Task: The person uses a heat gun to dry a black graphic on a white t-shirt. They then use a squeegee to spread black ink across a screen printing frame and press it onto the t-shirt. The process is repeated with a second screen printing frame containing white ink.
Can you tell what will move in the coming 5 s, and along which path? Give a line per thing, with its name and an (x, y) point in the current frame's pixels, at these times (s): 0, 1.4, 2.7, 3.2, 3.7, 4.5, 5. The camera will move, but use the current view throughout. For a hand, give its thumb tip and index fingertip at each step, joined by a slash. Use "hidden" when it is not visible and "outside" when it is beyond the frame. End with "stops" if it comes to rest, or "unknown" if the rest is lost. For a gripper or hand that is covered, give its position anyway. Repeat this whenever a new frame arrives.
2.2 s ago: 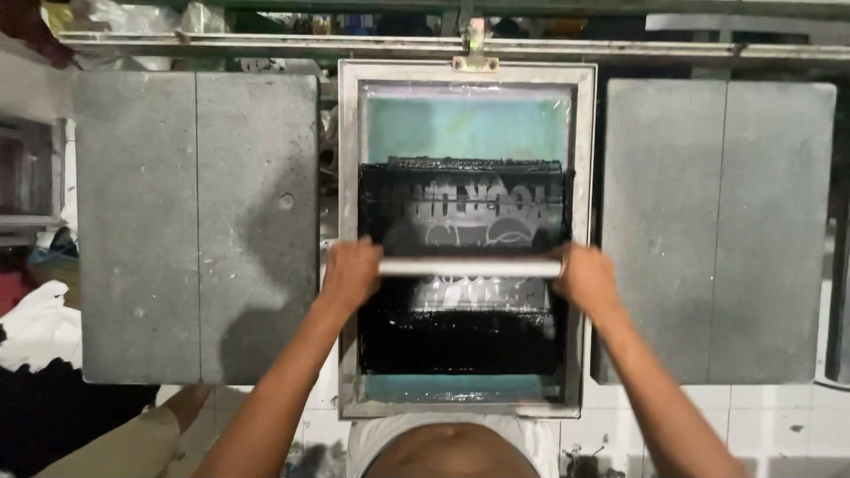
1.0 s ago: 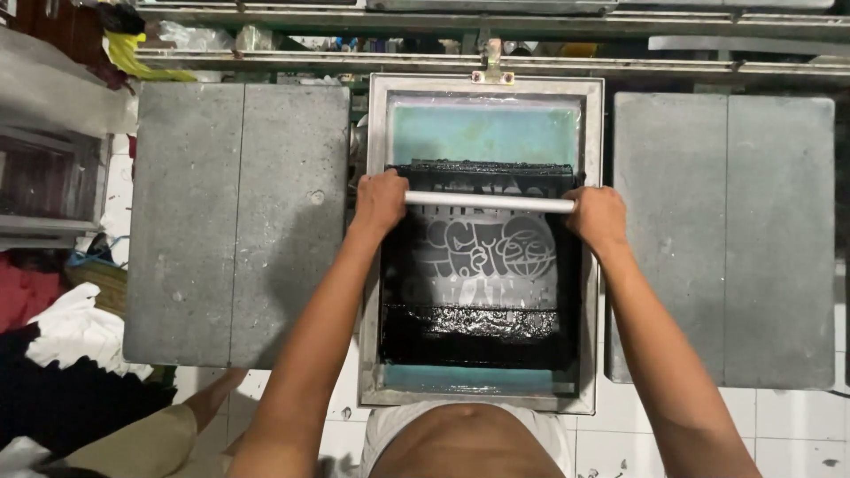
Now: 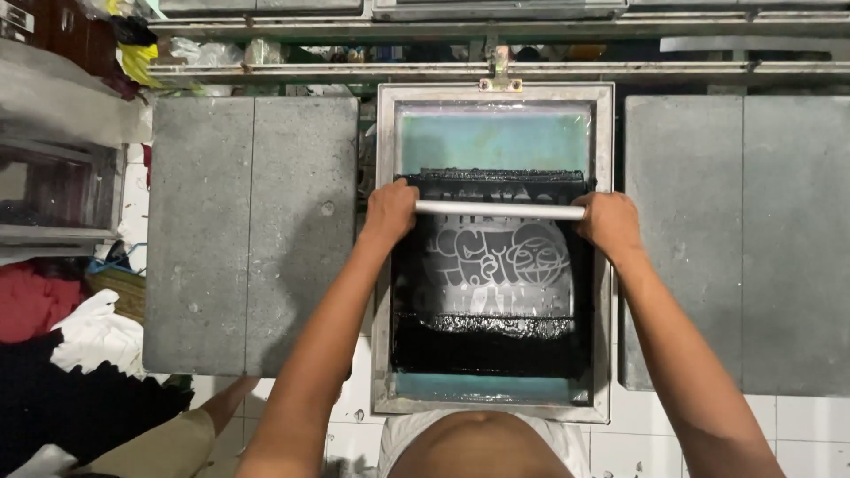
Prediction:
metal squeegee with black-inked orange blade: (499, 210) (507, 186) (508, 196) (505, 230) (505, 361) outside outside
left hand: (405, 206)/(410, 207) (402, 233)/(408, 216) (405, 212)/(411, 208) (402, 269)/(405, 257) (404, 330)/(406, 318) (424, 416)/(420, 382) (375, 379)/(379, 384)
right hand: (581, 231)/(572, 208) (585, 241)/(575, 219) (589, 227)/(579, 204) (586, 280)/(579, 255) (579, 360)/(571, 327) (550, 424)/(566, 380) (615, 393)/(605, 392)

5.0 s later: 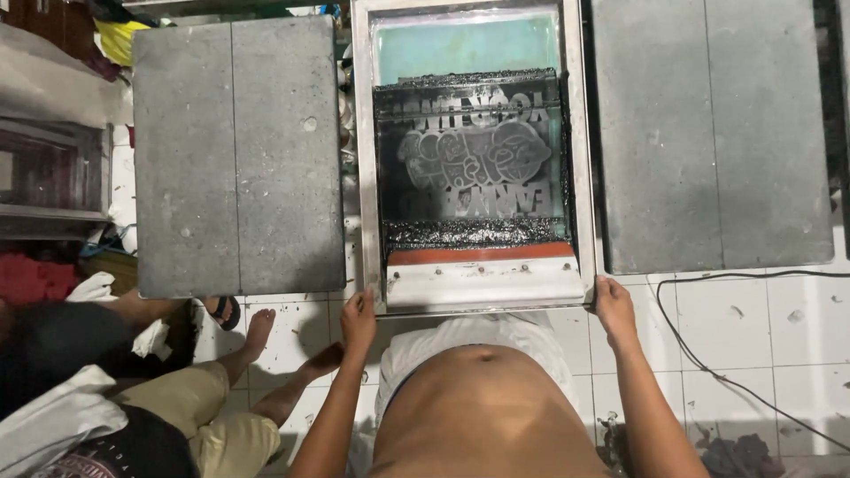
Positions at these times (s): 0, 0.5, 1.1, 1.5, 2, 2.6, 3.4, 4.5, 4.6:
screen printing frame with black ink: (473, 150) (473, 149) (473, 147) (442, 146) (308, 140) (221, 140) (220, 140) hidden hidden
left hand: (368, 288)/(374, 298) (366, 289)/(373, 300) (351, 271)/(369, 296) (312, 287)/(336, 322) (200, 289)/(227, 307) (97, 273)/(127, 283) (97, 272)/(124, 286) (704, 173)/(712, 135) (714, 173)/(716, 133)
right hand: (601, 273)/(592, 279) (601, 274)/(592, 285) (612, 255)/(593, 289) (583, 271)/(567, 300) (454, 237)/(445, 252) (337, 238)/(344, 271) (328, 259)/(338, 252) outside outside

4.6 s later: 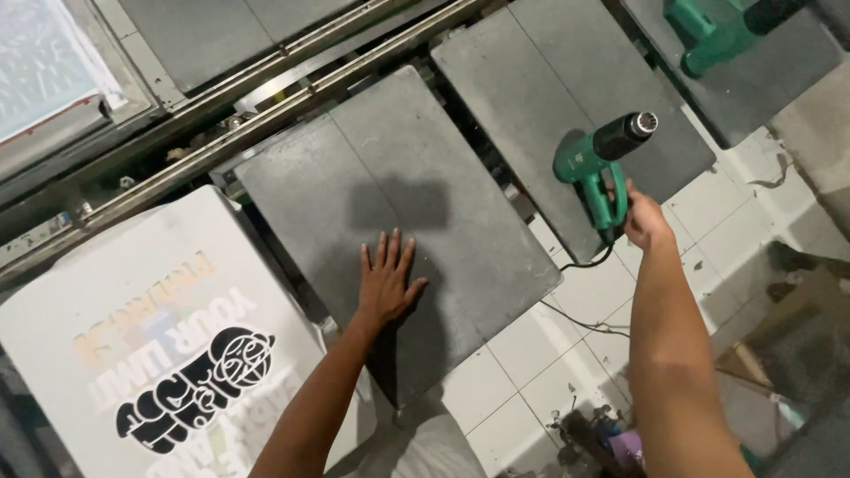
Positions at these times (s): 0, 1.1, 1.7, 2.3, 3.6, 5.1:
green heat gun: (592, 157) (504, 317) (163, 441) outside (59, 474) (107, 462)
left hand: (428, 279)/(412, 241) (162, 395)/(143, 378) (102, 472)/(64, 463) outside/(70, 468) (87, 474)/outside (90, 445)/(87, 421)
right hand: (622, 174)/(611, 186) (481, 359)/(481, 358) outside/(176, 474) outside outside outside

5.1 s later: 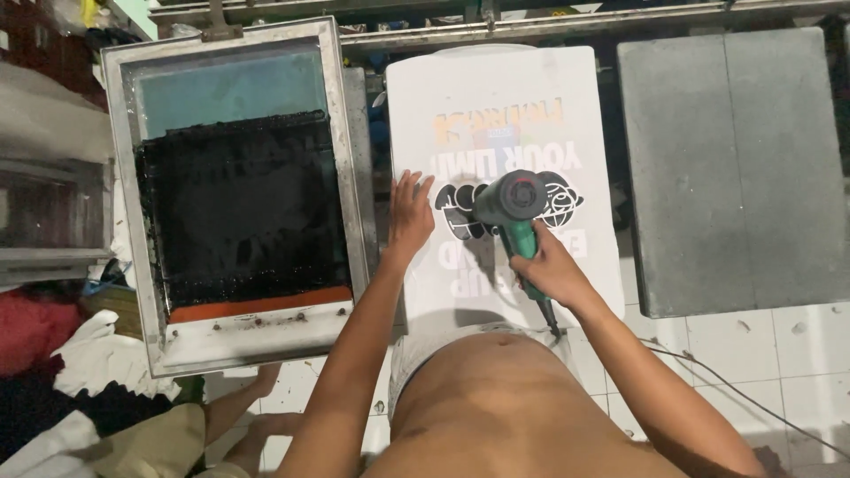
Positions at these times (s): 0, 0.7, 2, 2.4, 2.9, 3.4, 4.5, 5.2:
green heat gun: (513, 206) (530, 223) (518, 178) (540, 184) (552, 208) (569, 216) (570, 181) (588, 216)
left hand: (423, 200)/(434, 180) (453, 203)/(440, 167) (446, 243)/(464, 218) (445, 235)/(460, 217) (447, 202)/(443, 175) (468, 214)/(434, 166) (466, 225)/(462, 192) (459, 217)/(452, 184)
right hand: (517, 264)/(515, 237) (533, 283)/(532, 259) (518, 234)/(519, 209) (529, 241)/(533, 218) (550, 269)/(550, 247) (565, 275)/(567, 250) (563, 240)/(566, 216) (583, 275)/(585, 252)

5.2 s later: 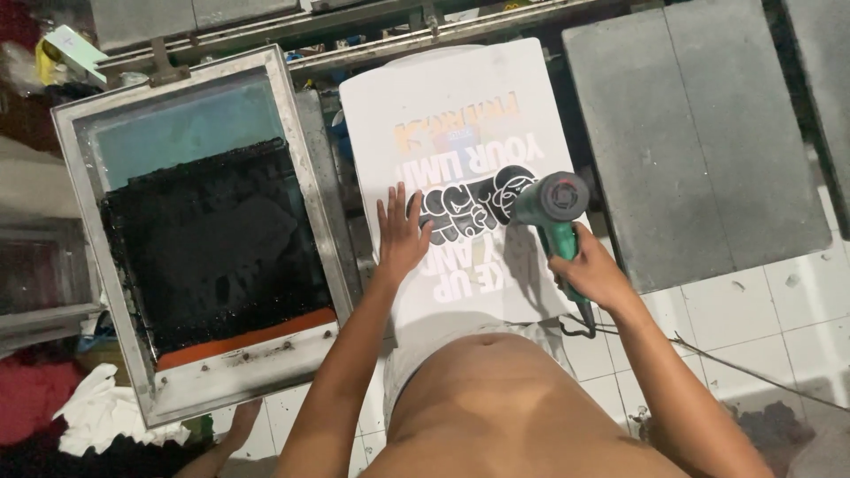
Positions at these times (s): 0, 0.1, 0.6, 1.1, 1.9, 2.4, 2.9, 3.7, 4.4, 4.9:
green heat gun: (552, 206) (562, 206) (560, 174) (550, 153) (581, 168) (597, 181) (589, 204) (564, 157) (814, 196) outside
left hand: (432, 223)/(420, 192) (435, 226)/(420, 197) (429, 225)/(410, 194) (424, 219)/(404, 188) (429, 221)/(400, 189) (421, 228)/(427, 211) (415, 223)/(420, 206) (424, 225)/(425, 207) (510, 205)/(502, 181) (701, 190)/(695, 152)
right hand: (555, 265)/(555, 241) (561, 269)/(560, 244) (549, 238)/(555, 213) (542, 212)/(546, 189) (567, 228)/(574, 203) (574, 232)/(582, 217) (576, 258)/(575, 240) (554, 215)/(555, 190) (788, 232)/(768, 228) outside

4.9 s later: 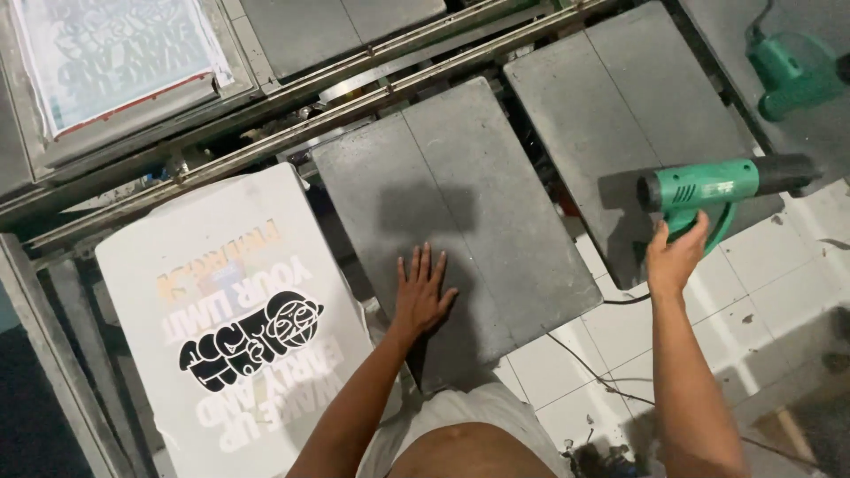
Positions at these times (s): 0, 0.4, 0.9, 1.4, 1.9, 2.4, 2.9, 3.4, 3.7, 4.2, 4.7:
green heat gun: (707, 186) (663, 162) (652, 166) hidden hidden hidden hidden hidden hidden hidden outside
screen printing frame with white ink: (120, 53) (120, 53) (120, 53) (120, 53) (120, 53) (112, 24) (100, 18) (90, 14) (89, 14) (99, 13) (89, 7)
left hand: (457, 288)/(444, 253) (459, 287)/(447, 250) (441, 285)/(436, 252) (230, 263)/(224, 250) (39, 152)/(25, 159) (41, 128)/(78, 144) (33, 120)/(73, 143) (27, 123)/(66, 149) (35, 130)/(65, 156) (37, 139)/(70, 159) (38, 139)/(65, 159)
right hand: (665, 223)/(700, 211) (646, 199)/(676, 177) (632, 219)/(668, 192) (440, 212)/(458, 184) (264, 79)/(281, 67) (289, 41)/(304, 64) (259, 37)/(276, 65) (253, 39)/(276, 70) (259, 49)/(277, 79) stops

